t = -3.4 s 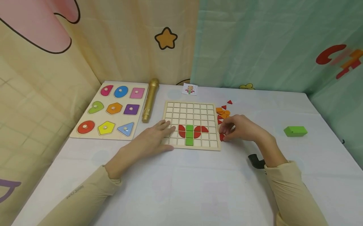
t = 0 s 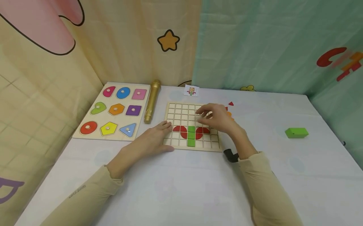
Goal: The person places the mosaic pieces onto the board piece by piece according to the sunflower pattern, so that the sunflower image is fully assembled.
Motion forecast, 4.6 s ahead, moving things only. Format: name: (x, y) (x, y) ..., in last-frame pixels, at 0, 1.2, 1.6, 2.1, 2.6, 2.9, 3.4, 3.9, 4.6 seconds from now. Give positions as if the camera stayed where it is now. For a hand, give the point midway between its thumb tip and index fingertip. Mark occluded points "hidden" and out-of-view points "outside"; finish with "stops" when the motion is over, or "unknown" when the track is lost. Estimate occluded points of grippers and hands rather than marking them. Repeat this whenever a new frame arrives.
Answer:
orange square piece: hidden (225, 115) (209, 117) (192, 120) (191, 123) stops
orange square piece: (220, 111) (220, 111) (220, 111) (220, 111) (220, 111) (220, 111) (220, 111) (221, 111) (205, 111)
right hand: (196, 118) (225, 117) (205, 118) (187, 120) (188, 122) (197, 116) (222, 108) (220, 111) (207, 110)

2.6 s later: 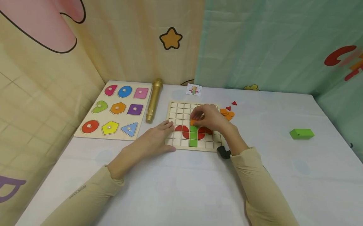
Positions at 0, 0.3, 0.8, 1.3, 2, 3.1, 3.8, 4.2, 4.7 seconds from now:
orange square piece: (223, 111) (223, 111) (223, 111) (224, 111) (208, 111) (202, 116) stops
right hand: (191, 122) (199, 116) (225, 108) (223, 111) (209, 110) (200, 117) (200, 117) (203, 115) (229, 104)

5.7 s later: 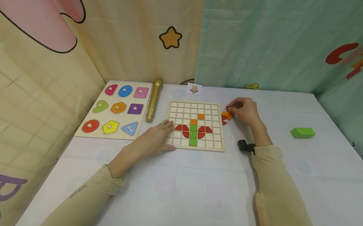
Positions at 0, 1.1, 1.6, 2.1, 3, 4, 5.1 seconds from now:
small red triangle piece: (228, 107) (201, 122) stops
orange round piece: (232, 114) (232, 114) (232, 114) (232, 113) (232, 113) (202, 111) (194, 117)
right hand: (228, 108) (201, 121) (201, 122) (208, 112) (231, 113) (202, 109) (205, 107)

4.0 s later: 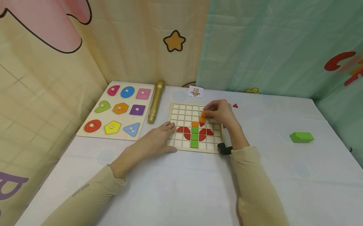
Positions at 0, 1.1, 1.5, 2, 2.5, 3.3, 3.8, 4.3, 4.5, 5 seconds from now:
orange round piece: (204, 114) (195, 119) stops
orange square piece: (226, 117) (226, 117) (226, 117) (225, 116) (215, 111) (189, 116) stops
right hand: (204, 111) (206, 110) (222, 112) (226, 114) (215, 109) (188, 113) (190, 113) (211, 115) (220, 117) (225, 121)

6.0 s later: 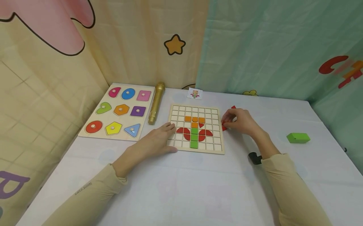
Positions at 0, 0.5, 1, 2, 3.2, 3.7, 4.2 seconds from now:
small red triangle piece: (224, 122) (206, 118) (188, 122) stops
right hand: (223, 123) (205, 117) (186, 120) (190, 119) (191, 123) (220, 114) (227, 120)

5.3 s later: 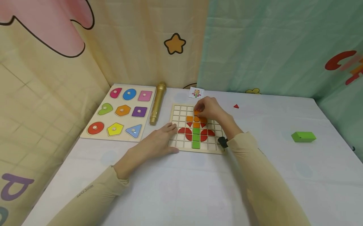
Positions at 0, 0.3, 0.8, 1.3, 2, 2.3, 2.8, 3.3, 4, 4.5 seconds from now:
small red triangle piece: (226, 129) (226, 129) (226, 129) (226, 129) (226, 129) (227, 128) (227, 128) (227, 124) (207, 112) (203, 114)
right hand: (194, 113) (194, 113) (195, 113) (199, 112) (227, 126) (226, 131) (226, 131) (225, 126) (206, 110) (203, 112)

